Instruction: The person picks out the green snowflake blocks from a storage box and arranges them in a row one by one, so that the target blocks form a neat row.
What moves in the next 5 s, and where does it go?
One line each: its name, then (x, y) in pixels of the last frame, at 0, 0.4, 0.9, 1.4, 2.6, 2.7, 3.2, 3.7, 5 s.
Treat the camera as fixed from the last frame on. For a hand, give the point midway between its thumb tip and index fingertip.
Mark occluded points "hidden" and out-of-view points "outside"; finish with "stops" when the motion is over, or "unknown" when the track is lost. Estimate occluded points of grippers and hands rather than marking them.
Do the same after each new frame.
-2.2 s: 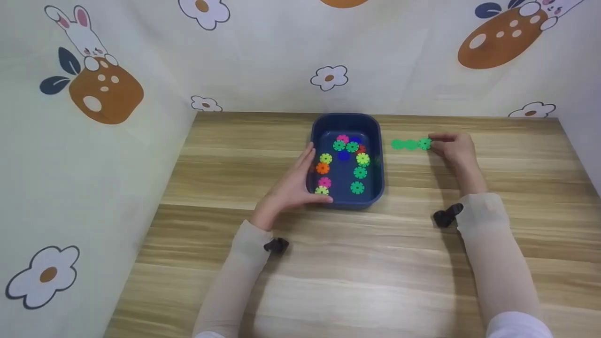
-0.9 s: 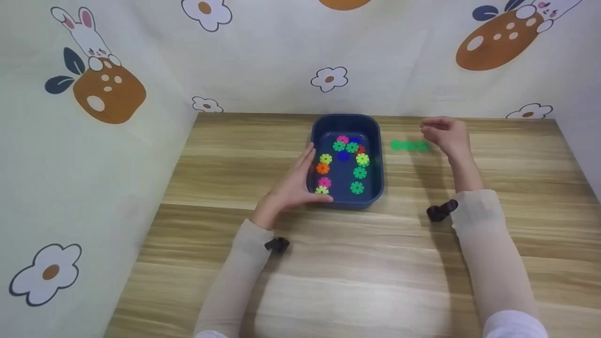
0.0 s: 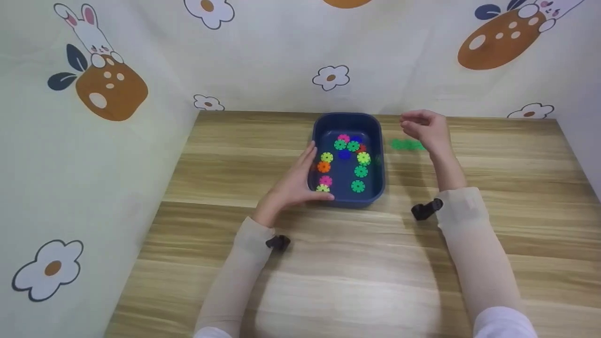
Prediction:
green snowflake block: (340, 145) (340, 145) (340, 145) (340, 145) (334, 157) (333, 157) (333, 157) (331, 154) (343, 129)
right hand: (400, 122) (387, 122) (370, 124) (347, 130) (332, 158) (332, 158) (331, 159) (329, 155) (343, 130)

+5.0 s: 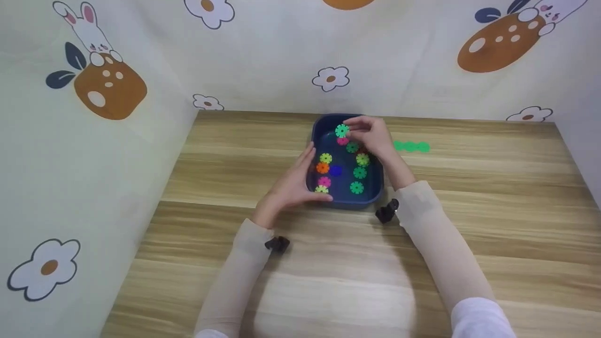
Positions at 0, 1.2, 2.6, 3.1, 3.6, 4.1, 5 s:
green snowflake block: (342, 131) (412, 121) (436, 145) stops
right hand: (342, 131) (414, 124) (437, 147) (438, 147) (435, 140) (416, 133) (369, 130)

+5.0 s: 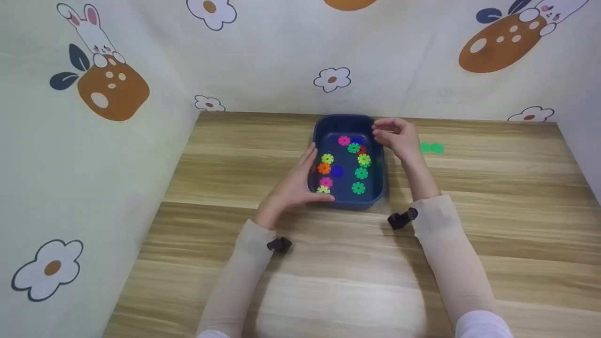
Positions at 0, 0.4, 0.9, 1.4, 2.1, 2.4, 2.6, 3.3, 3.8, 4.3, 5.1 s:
green snowflake block: (353, 147) (353, 147) (353, 147) (336, 162) (333, 174) (329, 173) (328, 169) (327, 159) (337, 146) (371, 130) (432, 128)
right hand: (371, 131) (353, 132) (342, 138) (332, 161) (329, 174) (327, 171) (326, 166) (326, 157) (335, 143) (372, 128) (434, 128)

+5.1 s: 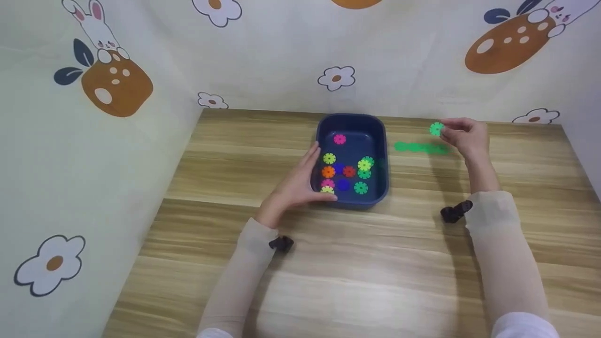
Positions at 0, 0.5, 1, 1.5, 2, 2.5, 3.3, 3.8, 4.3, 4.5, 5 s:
green snowflake block: (437, 129) (454, 138) (455, 145) (455, 148) stops
right hand: (438, 129) (452, 139) (454, 145) (456, 147) (455, 141) (437, 136) (371, 144) (337, 175) (339, 189) (340, 198) (341, 202)

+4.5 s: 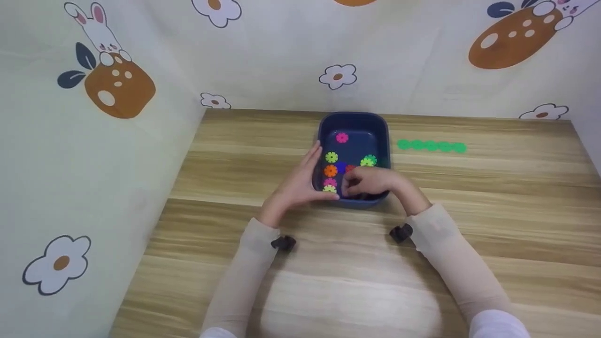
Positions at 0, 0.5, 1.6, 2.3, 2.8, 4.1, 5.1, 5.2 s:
green snowflake block: hidden hidden (347, 189) (350, 160) (376, 137) (461, 132) (472, 149) (472, 149)
right hand: (343, 197) (343, 201) (339, 187) (346, 157) (374, 136) (462, 133) (473, 145) (474, 144)

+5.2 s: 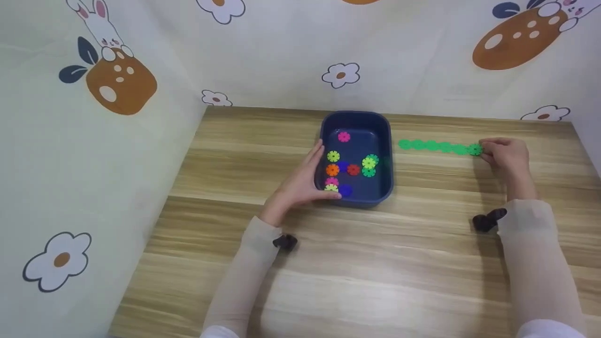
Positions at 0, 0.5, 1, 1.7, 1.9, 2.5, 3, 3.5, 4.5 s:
green snowflake block: (369, 172) (369, 172) (369, 172) (369, 172) (369, 172) (363, 170) (347, 170) stops
right hand: (476, 145) (470, 139) (442, 135) (389, 136) (371, 142) (341, 158) (334, 163) (342, 171) (336, 170)

